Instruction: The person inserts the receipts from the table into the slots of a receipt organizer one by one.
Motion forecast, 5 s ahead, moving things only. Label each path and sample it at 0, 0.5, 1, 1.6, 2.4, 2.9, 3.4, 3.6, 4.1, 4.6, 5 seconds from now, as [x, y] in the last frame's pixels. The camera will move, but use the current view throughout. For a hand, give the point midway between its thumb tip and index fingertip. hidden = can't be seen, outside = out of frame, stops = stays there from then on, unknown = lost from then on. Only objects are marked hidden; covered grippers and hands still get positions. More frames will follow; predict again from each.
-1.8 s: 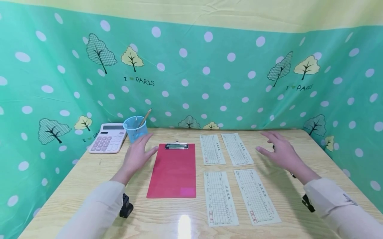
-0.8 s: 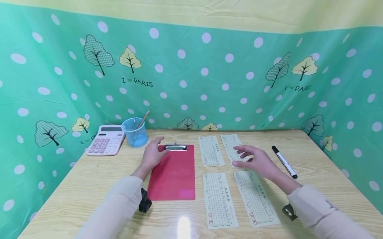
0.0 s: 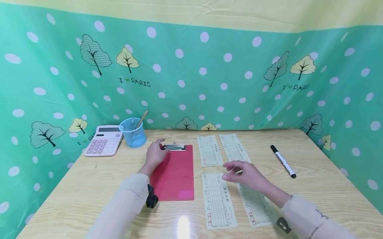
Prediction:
left hand: [163, 145] [165, 144] [167, 148] [167, 149] [170, 149] stops
right hand: [222, 173] [220, 181] [219, 185] [218, 186] stops

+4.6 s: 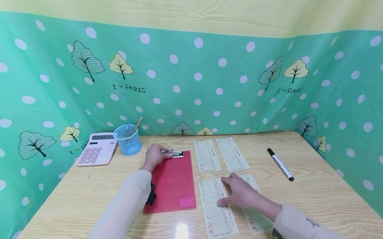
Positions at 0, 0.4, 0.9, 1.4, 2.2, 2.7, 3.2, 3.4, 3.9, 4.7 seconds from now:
red clipboard: [171, 181] [169, 182] [171, 182] [174, 183] [174, 184] [174, 184] [174, 186] stops
paper receipt with printed grid: [218, 206] [218, 207] [219, 206] [220, 206] [226, 199] [213, 185] [191, 189] [185, 190] [182, 188] [175, 186]
right hand: [218, 193] [217, 195] [218, 194] [217, 192] [223, 192] [212, 177] [187, 183] [181, 185] [178, 181] [183, 188]

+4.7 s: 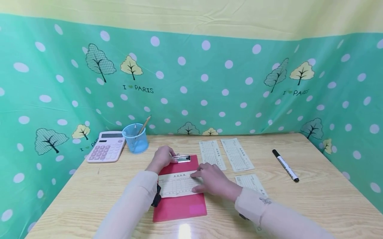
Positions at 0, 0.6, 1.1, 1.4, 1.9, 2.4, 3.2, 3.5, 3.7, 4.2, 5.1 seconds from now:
paper receipt with printed grid: [181, 184] [178, 175] [178, 169] stops
right hand: [189, 186] [186, 175] [186, 168] [185, 169] [184, 168] [184, 168] [185, 168] [188, 166] [194, 163] [215, 155] [256, 171]

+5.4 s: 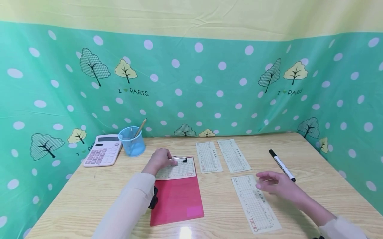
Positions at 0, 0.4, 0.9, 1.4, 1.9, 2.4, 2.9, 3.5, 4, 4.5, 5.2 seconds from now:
paper receipt with red stamp box: [256, 202] [256, 202] [256, 203] [255, 203] [256, 201] [256, 197] [255, 200] [257, 195] [257, 190] [250, 183] [230, 174]
right hand: [257, 181] [257, 188] [255, 194] [255, 196] [261, 198] [262, 197] [261, 197] [266, 201] [268, 193] [260, 181] [241, 170]

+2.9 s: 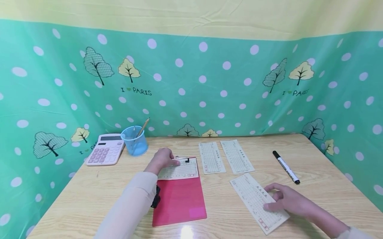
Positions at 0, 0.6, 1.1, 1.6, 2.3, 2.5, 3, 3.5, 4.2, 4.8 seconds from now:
paper receipt with red stamp box: [259, 202] [261, 197] [261, 192] [254, 185] [234, 175] [225, 174] [208, 173] [193, 178] [180, 180] [179, 177]
right hand: [264, 199] [270, 203] [272, 195] [264, 183] [245, 172] [236, 169] [218, 168] [202, 171] [188, 173] [185, 172]

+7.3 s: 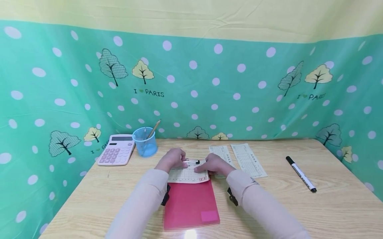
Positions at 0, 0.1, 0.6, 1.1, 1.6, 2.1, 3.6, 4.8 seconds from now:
right hand: [199, 171] [199, 172] [200, 172] [200, 171] [199, 171] [199, 171] [208, 166] [228, 172]

